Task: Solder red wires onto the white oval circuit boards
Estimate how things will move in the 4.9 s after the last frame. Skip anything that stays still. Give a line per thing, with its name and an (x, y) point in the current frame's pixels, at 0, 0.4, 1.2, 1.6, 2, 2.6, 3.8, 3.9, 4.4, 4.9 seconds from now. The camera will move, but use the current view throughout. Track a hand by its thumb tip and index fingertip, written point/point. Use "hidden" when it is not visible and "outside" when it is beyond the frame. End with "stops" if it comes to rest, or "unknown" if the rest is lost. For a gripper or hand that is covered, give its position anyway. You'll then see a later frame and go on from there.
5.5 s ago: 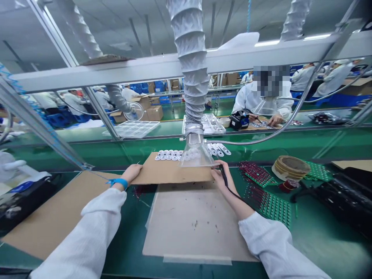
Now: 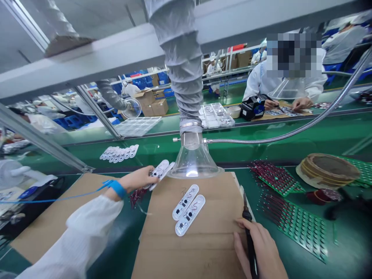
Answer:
black soldering iron: (249, 236) (246, 245) (215, 243) (227, 221) (221, 220) (217, 237) (263, 226) (269, 227) (267, 229) (267, 232)
thin solder wire: (145, 212) (145, 212) (145, 212) (145, 212) (145, 212) outside (178, 201) (177, 204) (177, 206) (178, 207)
white oval circuit board: (158, 170) (162, 200) (174, 204) (184, 203) (187, 210) (186, 206) (186, 211) stops
white oval circuit board: (164, 174) (167, 198) (190, 203) (190, 203) (190, 203) (193, 205) (196, 209) stops
white oval circuit board: (185, 201) (185, 201) (185, 201) (185, 201) (185, 201) (200, 205) (206, 211) stops
white oval circuit board: (191, 215) (191, 215) (200, 223) (215, 201) (214, 204) (213, 202) (216, 210) stops
left hand: (160, 180)/(157, 176) (160, 203)/(158, 195) (174, 200)/(171, 200) (183, 199)/(181, 199) (185, 204)/(183, 201) (199, 235)/(207, 241) (174, 198)/(169, 206) (173, 199)/(168, 208) stops
right hand: (240, 236)/(237, 222) (233, 235)/(229, 222) (205, 236)/(200, 222) (217, 218)/(211, 203) (210, 216)/(209, 202) (200, 233)/(203, 232) (247, 214)/(250, 206) (250, 215)/(252, 210) (248, 217)/(250, 220) (246, 219)/(247, 220)

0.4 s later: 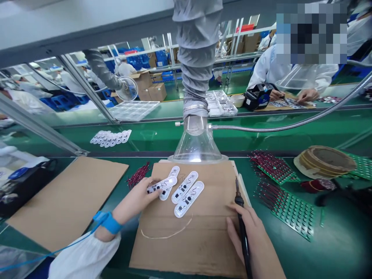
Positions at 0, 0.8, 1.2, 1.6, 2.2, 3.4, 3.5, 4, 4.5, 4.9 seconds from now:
black soldering iron: (242, 225) (214, 223) (225, 205) (220, 203) (217, 218) (262, 210) (267, 211) stops
thin solder wire: (166, 236) (166, 236) (166, 236) (166, 236) outside (177, 186) (176, 189) stops
white oval circuit board: (162, 184) (174, 188) (183, 187) (186, 194) (186, 190) (186, 195) stops
white oval circuit board: (170, 182) (193, 188) (193, 188) (193, 188) (194, 189) (196, 193) stops
white oval circuit board: (185, 187) (185, 187) (185, 187) (185, 187) (203, 189) (206, 195) stops
white oval circuit board: (189, 198) (199, 205) (215, 186) (214, 189) (214, 187) (216, 195) stops
left hand: (160, 187)/(158, 179) (174, 184)/(171, 184) (184, 183)/(180, 183) (185, 189)/(183, 185) (199, 216)/(206, 221) (174, 183)/(170, 189) stops
right hand: (231, 217)/(227, 205) (205, 217)/(200, 204) (216, 201)/(212, 188) (209, 199)/(209, 187) (201, 215)/(204, 214) (247, 199)/(251, 192) (250, 199)/(252, 196) (249, 202)/(249, 204) (245, 203)/(245, 204) (250, 202)/(249, 204)

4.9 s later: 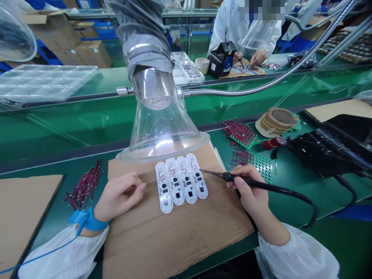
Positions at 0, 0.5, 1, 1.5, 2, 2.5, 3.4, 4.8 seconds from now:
black soldering iron: (248, 181) (241, 184) (241, 184) (246, 186) (232, 186) (232, 187) (228, 188) (220, 186)
left hand: (143, 181)/(139, 192) (143, 181)/(139, 192) (145, 181)/(141, 192) (138, 178)/(133, 190) (140, 179)/(135, 190) (142, 179)/(137, 191) (140, 179)/(136, 191) (134, 176)/(128, 189)
right hand: (233, 175)/(230, 176) (224, 178)/(223, 177) (223, 179)/(222, 177) (232, 179)/(228, 180) (216, 180)/(216, 181) (215, 180)/(215, 181) (211, 182)/(211, 181) (203, 180)/(202, 179)

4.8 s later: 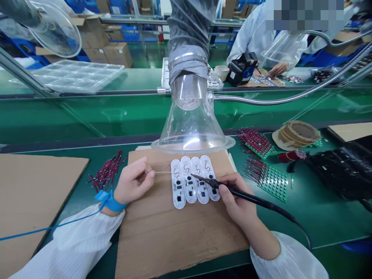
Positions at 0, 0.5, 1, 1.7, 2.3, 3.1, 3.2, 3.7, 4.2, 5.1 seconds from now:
black soldering iron: (235, 191) (231, 192) (238, 194) (222, 197) (219, 199) (219, 198) (220, 198) (255, 213) (285, 231) (279, 230)
thin solder wire: (162, 172) (163, 173) (159, 172) (161, 175) (159, 174) (161, 176) (160, 176) (174, 190) (204, 201) (205, 199)
left hand: (153, 169)/(147, 181) (154, 170)/(148, 181) (148, 167)/(143, 178) (152, 170)/(147, 181) (149, 167)/(144, 179) (151, 170)/(145, 181) (151, 170)/(145, 181) (165, 188)/(161, 198) (196, 196)/(196, 206) (197, 195)/(196, 206)
right hand: (218, 183)/(217, 182) (212, 186)/(211, 184) (218, 186)/(217, 184) (204, 190)/(205, 188) (202, 190)/(201, 189) (201, 190)/(200, 190) (203, 191)/(202, 190) (236, 200)/(235, 198) (265, 213)/(259, 214) (260, 214)/(255, 216)

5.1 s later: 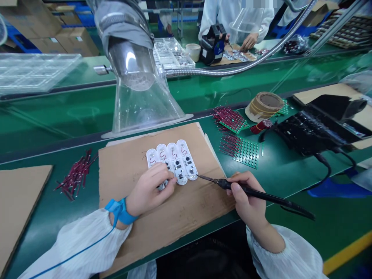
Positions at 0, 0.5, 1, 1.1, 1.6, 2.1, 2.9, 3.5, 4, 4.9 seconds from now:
black soldering iron: (247, 191) (246, 191) (245, 191) (244, 191) (242, 190) (238, 193) (233, 194) (230, 195) (231, 196) (220, 190)
thin solder wire: (181, 178) (182, 178) (181, 179) (182, 179) (180, 180) (175, 180) (174, 181) (174, 182) (172, 182) (166, 182)
left hand: (173, 177)/(173, 186) (174, 177)/(173, 187) (174, 177)/(174, 186) (174, 178)/(174, 186) (174, 178)/(173, 187) (167, 180)/(165, 189) (168, 179)/(164, 190) (168, 179)/(161, 192) (163, 181)/(159, 192) (159, 183)/(159, 186)
right hand: (231, 181)/(228, 184) (230, 182)/(227, 184) (230, 182)/(226, 184) (229, 183)/(225, 184) (225, 183)/(223, 184) (222, 185)/(219, 186) (217, 187)/(215, 187) (213, 189)/(212, 188) (216, 189)/(214, 187) (204, 184)/(203, 185)

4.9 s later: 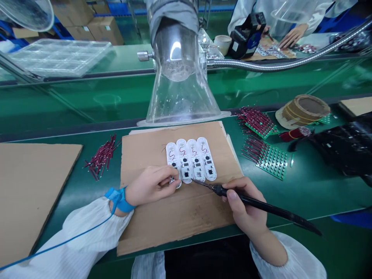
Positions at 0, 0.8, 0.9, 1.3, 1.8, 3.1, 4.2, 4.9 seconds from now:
black soldering iron: (244, 198) (242, 198) (239, 199) (239, 199) (239, 199) (232, 201) (225, 203) (250, 190)
thin solder wire: (185, 179) (184, 179) (184, 180) (184, 180) (183, 180) (172, 184) (170, 185) (150, 160)
left hand: (178, 179)/(178, 182) (178, 178)/(178, 182) (179, 179)/(178, 182) (178, 179)/(177, 183) (175, 179)/(173, 182) (168, 183)/(171, 187) (167, 183)/(168, 189) (144, 163)/(142, 166)
right hand: (226, 188)/(223, 189) (223, 189)/(221, 189) (221, 190)/(219, 190) (220, 191)/(219, 191) (221, 191)/(220, 189) (213, 194)/(211, 193) (206, 197)/(206, 193) (242, 190)/(238, 179)

